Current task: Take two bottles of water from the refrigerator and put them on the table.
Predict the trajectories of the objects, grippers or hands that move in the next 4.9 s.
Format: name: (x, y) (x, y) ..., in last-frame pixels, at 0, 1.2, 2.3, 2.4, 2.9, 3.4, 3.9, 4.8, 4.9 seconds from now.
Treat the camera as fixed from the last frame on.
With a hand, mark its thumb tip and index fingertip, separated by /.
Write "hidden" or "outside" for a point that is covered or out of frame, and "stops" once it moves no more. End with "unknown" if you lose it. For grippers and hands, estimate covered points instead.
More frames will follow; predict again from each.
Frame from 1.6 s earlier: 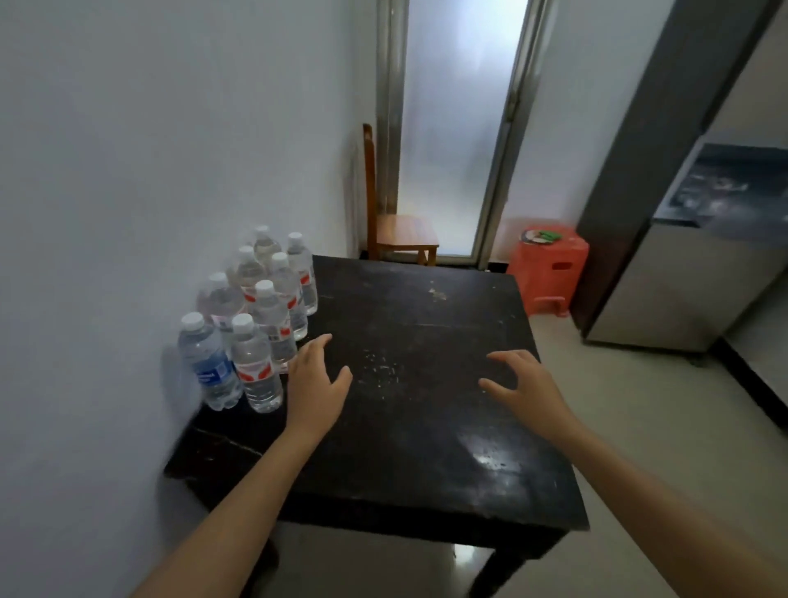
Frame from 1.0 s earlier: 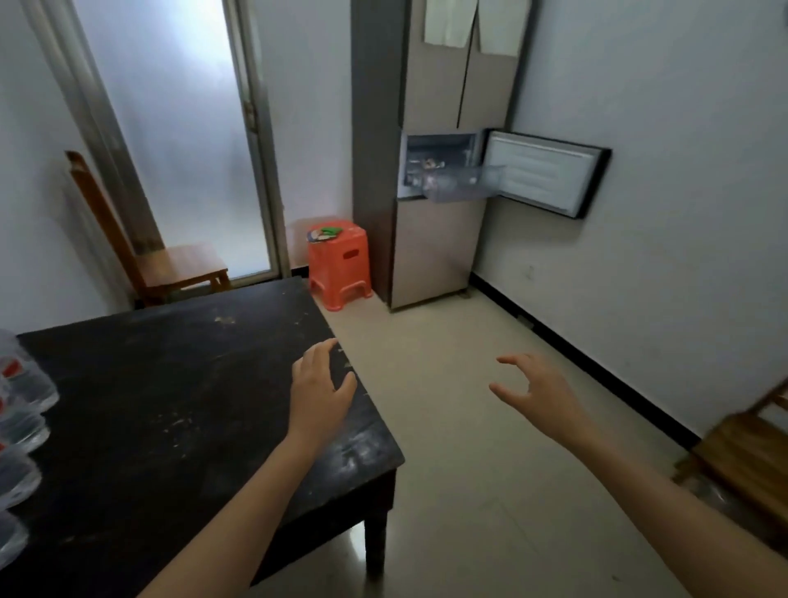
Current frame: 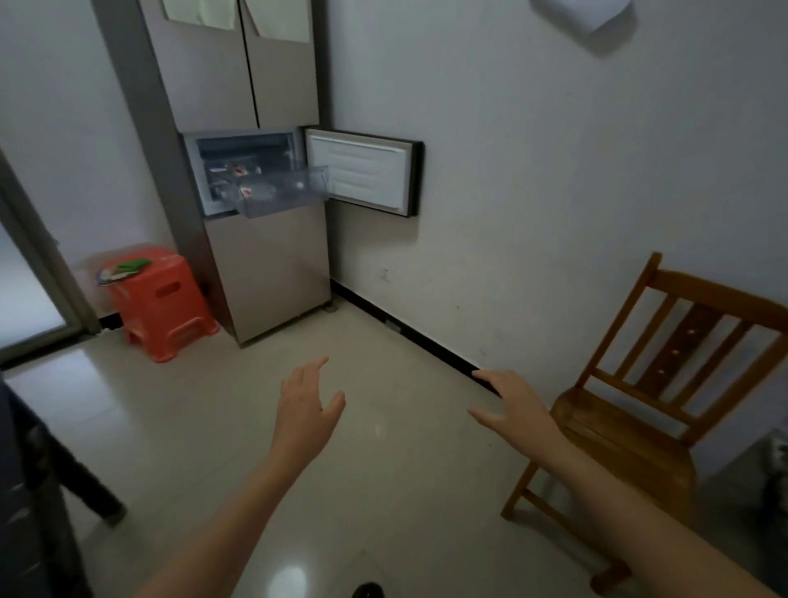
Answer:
left hand: (338, 390)/(323, 355) (362, 220)/(351, 205) (293, 202)/(283, 192) (294, 206)/(284, 197) (292, 185)/(282, 178) (278, 177)/(273, 172) (250, 174)/(247, 172) (249, 179)/(247, 180) (250, 178)/(249, 180)
right hand: (464, 406)/(469, 370) (440, 223)/(439, 211) (346, 195)/(344, 187) (347, 196)/(345, 188) (332, 177)/(329, 170) (313, 168)/(309, 161) (286, 163)/(282, 156) (297, 192)/(295, 191) (298, 190)/(296, 192)

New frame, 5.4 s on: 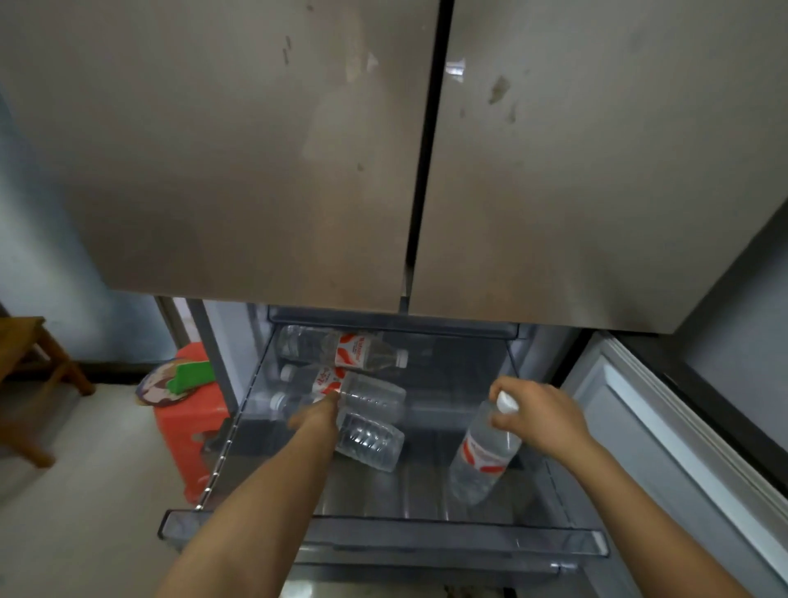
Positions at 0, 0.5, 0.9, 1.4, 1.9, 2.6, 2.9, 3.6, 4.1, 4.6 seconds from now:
small water bottle with red and white label: (485, 453) (484, 453) (482, 450) (477, 451) (394, 391) outside outside hidden hidden hidden
small water bottle with red and white label: (341, 429) (342, 428) (361, 418) (375, 417) (237, 398) outside hidden hidden hidden hidden
left hand: (346, 388)/(325, 410) (345, 391)/(308, 424) (387, 421)/(327, 369) (401, 428)/(353, 378) (289, 396)/(188, 357) unknown
right hand: (486, 409)/(491, 396) (465, 441)/(501, 408) (463, 449)/(498, 402) (458, 456)/(484, 403) (375, 416)/(383, 340) outside outside unknown

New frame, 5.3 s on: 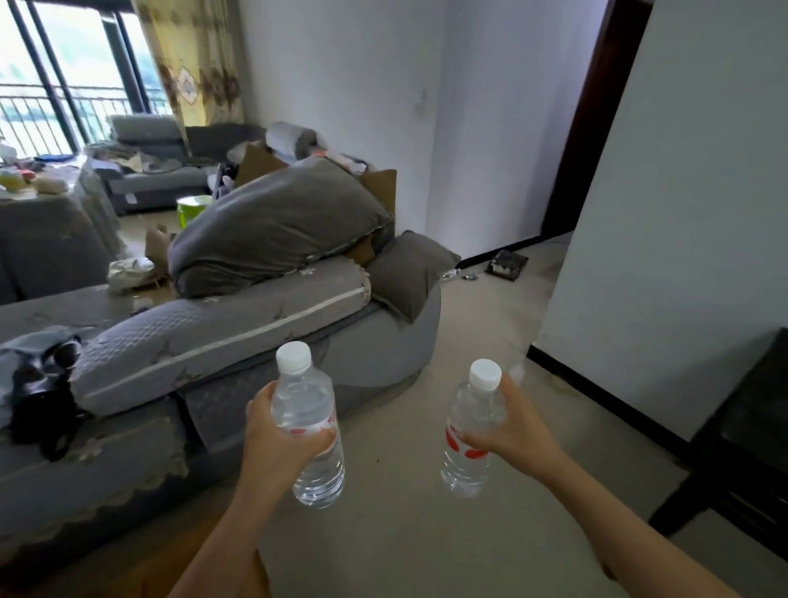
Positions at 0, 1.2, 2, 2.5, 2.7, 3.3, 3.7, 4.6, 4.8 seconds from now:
small water bottle with red and white label: (473, 430) (611, 330) (701, 322) outside outside outside outside outside outside
small water bottle with red and white label: (308, 427) (521, 299) (621, 282) (727, 297) (759, 308) outside outside stops
left hand: (336, 426)/(307, 383) (532, 302)/(525, 287) (630, 288)/(629, 269) (738, 302)/(735, 286) (771, 312)/(768, 298) outside outside outside outside
right hand: (455, 433)/(467, 386) (602, 313)/(612, 303) (688, 307)/(712, 300) outside outside outside outside outside outside

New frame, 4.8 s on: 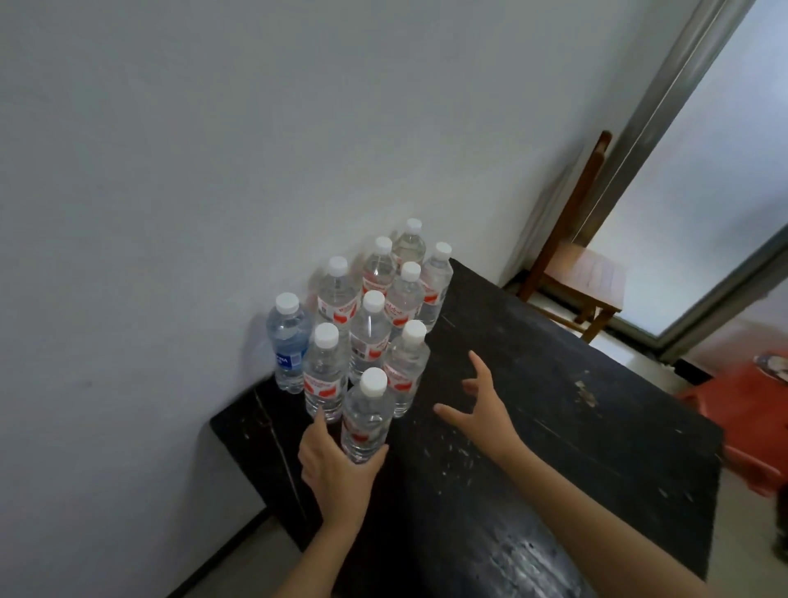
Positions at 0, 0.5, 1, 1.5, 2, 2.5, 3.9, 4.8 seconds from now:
left hand: (388, 454)/(323, 411) (322, 514)/(286, 470) (373, 535)/(354, 477) outside/(430, 567) outside unknown
right hand: (431, 405)/(470, 347) (486, 516)/(528, 451) outside/(641, 544) outside unknown

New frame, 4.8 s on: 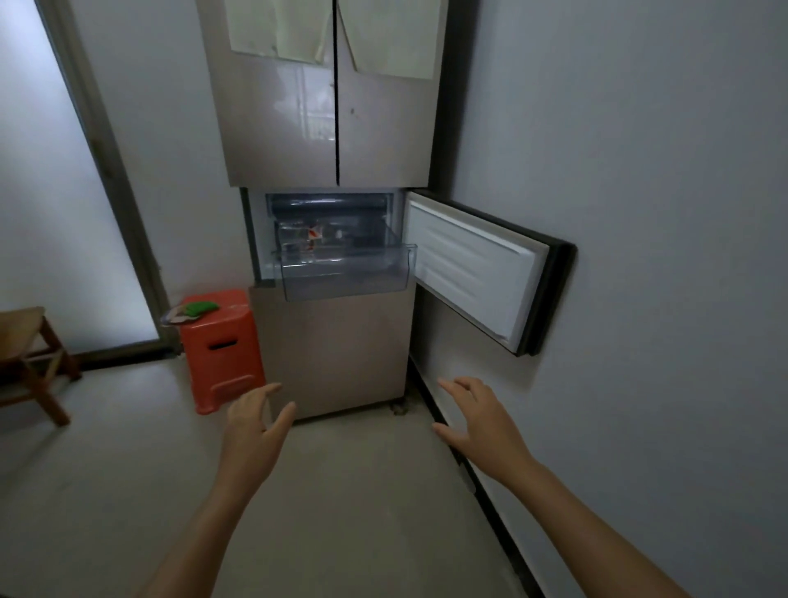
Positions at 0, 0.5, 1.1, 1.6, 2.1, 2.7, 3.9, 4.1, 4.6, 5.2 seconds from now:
tall water bottle with red label and QR code: (310, 233) (310, 233) (310, 233) (310, 233) (310, 233) (311, 233) (286, 219) (259, 215) (233, 237) (239, 228)
tall water bottle with red label and QR code: (313, 245) (313, 245) (313, 245) (313, 245) (313, 245) (313, 245) (313, 245) (315, 245) (310, 259) (297, 188)
left hand: (290, 406)/(282, 384) (329, 322)/(323, 312) (341, 281)/(336, 275) (317, 266)/(306, 266) (293, 234)/(287, 227) (306, 238)/(298, 243) (305, 212)/(275, 212) (281, 203)/(252, 205) (249, 224)/(234, 214) (255, 213)/(235, 210)
right hand: (429, 418)/(436, 371) (425, 323)/(429, 295) (406, 269)/(406, 249) (373, 245)/(371, 235) (346, 235)/(347, 228) (331, 241)/(335, 233) (310, 213)/(300, 205) (312, 244)/(310, 239) (309, 264)/(304, 251) (297, 197)/(294, 171)

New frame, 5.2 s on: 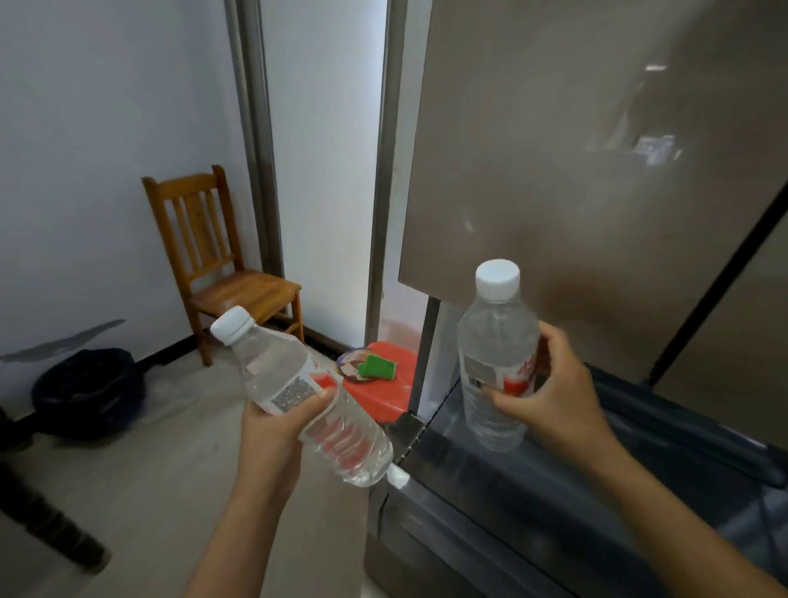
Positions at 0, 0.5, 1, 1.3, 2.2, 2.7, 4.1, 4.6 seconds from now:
tall water bottle with red label and QR code: (305, 398) (113, 448) outside outside hidden hidden hidden hidden
tall water bottle with red label and QR code: (499, 358) (277, 369) (249, 439) outside hidden hidden hidden hidden
left hand: (331, 398)/(313, 363) (143, 439)/(99, 407) outside outside unknown
right hand: (474, 393)/(510, 320) (243, 408)/(263, 327) (231, 482)/(227, 411) outside unknown

